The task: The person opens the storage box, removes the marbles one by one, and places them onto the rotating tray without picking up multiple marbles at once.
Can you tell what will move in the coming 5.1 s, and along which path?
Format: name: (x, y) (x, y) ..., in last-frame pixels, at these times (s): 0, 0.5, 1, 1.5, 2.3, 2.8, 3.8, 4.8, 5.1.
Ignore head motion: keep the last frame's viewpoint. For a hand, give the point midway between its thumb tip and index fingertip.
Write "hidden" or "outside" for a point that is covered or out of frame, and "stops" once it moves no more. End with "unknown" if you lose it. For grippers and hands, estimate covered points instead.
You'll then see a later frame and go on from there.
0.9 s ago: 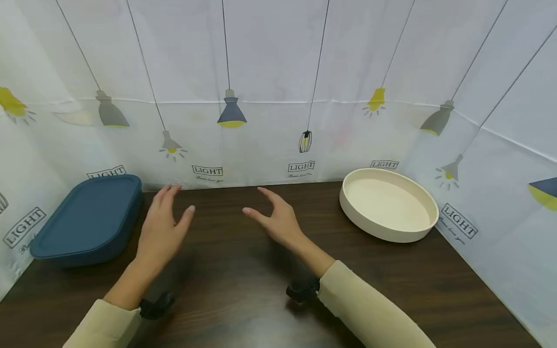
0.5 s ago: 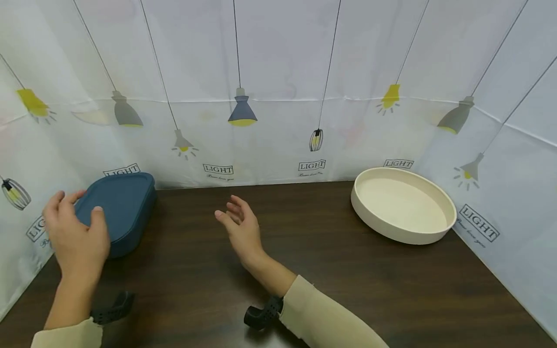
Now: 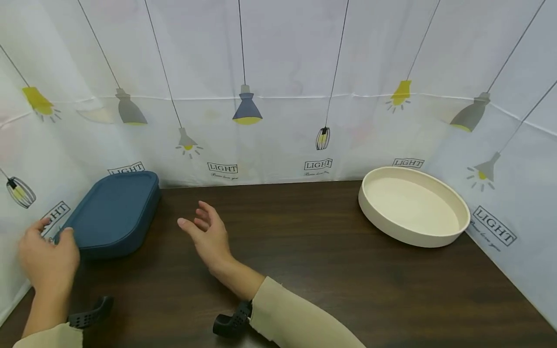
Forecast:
dark blue storage box: (114, 224) (114, 224) (120, 222) (136, 220) (158, 220) (171, 221) (206, 221) (241, 214) (246, 213)
dark blue box lid: (110, 210) (110, 210) (115, 209) (132, 207) (154, 207) (168, 209) (204, 208) (240, 203) (245, 201)
left hand: (63, 224) (74, 228) (80, 231) (100, 226) (122, 225) (137, 225) (179, 224) (224, 223) (232, 224)
right hand: (198, 208) (176, 204) (169, 214) (171, 217) (184, 219) (198, 222) (234, 224) (273, 218) (280, 218)

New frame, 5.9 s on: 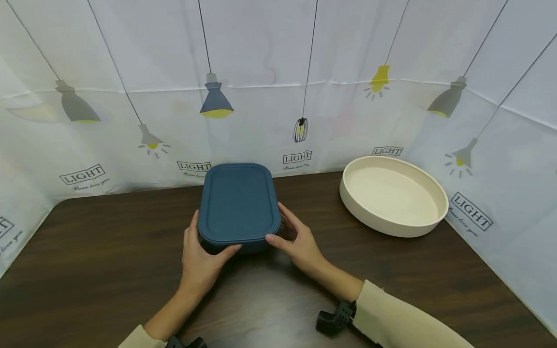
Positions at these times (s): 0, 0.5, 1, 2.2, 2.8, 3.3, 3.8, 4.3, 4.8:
dark blue box lid: (238, 203) (238, 202) (243, 203) (241, 205) (241, 203) (234, 197) (233, 196) (222, 191) (199, 177)
left hand: (225, 225) (225, 224) (224, 225) (241, 233) (240, 230) (232, 225) (231, 224) (215, 217) (188, 215)

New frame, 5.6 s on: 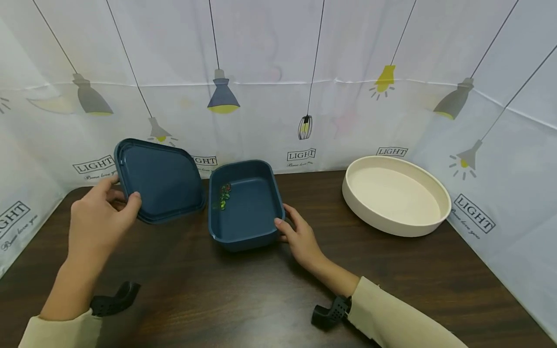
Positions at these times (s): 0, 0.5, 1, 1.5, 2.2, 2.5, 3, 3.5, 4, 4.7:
dark blue box lid: (159, 181) (155, 195) (158, 211) (163, 225) (173, 233) stops
left hand: (140, 184) (122, 179) (122, 196) (136, 223) (156, 232) (182, 219) (220, 212) (220, 214) (217, 218) (212, 217)

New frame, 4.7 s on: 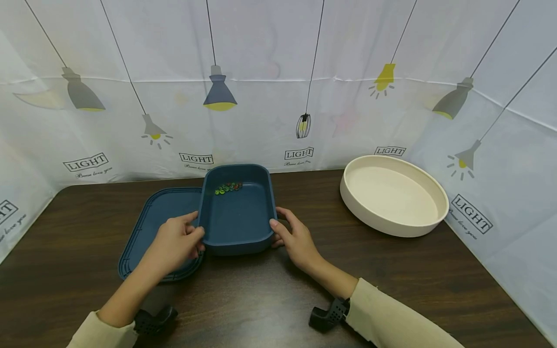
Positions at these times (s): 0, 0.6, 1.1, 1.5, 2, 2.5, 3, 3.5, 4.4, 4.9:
left hand: (209, 217) (211, 221) (213, 222) (213, 221) (214, 220) (215, 220) (216, 220) (220, 221) (217, 218) (219, 215)
right hand: (279, 213) (279, 213) (280, 213) (280, 213) (280, 213) (281, 213) (285, 209) (287, 209) (361, 165) (428, 150)

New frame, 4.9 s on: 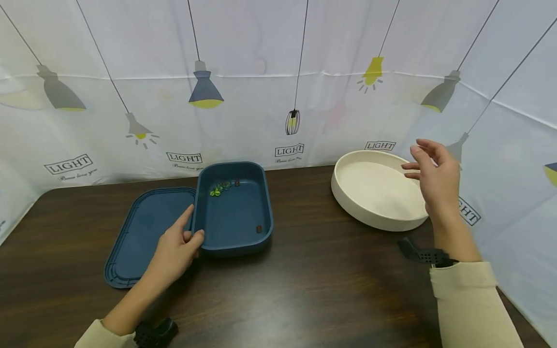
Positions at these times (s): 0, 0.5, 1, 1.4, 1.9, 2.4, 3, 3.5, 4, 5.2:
dark blue storage box: (232, 209) (233, 208) (232, 209) (231, 209) (232, 209) (230, 209) (230, 209) (227, 209) (225, 211) (217, 212)
round cream rotating tray: (384, 189) (384, 189) (384, 190) (384, 190) (377, 193) (361, 200) (346, 206) (337, 210) (334, 212) (326, 217)
left hand: (208, 215) (207, 216) (205, 214) (204, 213) (204, 213) (203, 214) (201, 215) (199, 215) (196, 216) (188, 218)
right hand: (416, 144) (439, 167) (431, 177) (430, 185) (422, 187) (404, 187) (387, 186) (379, 187) (375, 187) (365, 189)

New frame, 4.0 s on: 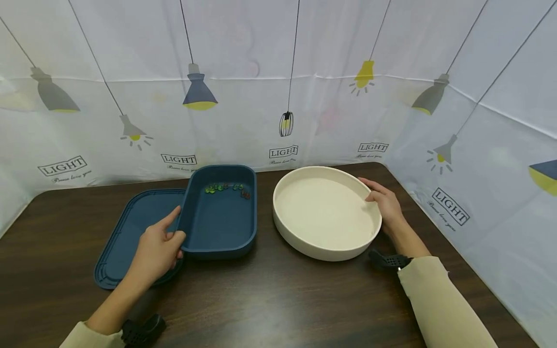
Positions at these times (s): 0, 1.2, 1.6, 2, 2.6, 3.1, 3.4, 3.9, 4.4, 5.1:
left hand: (190, 217) (182, 219) (175, 211) (189, 207) (235, 181) (248, 182) (248, 187) (252, 199) (251, 203) (246, 202)
right hand: (368, 188) (358, 189) stops

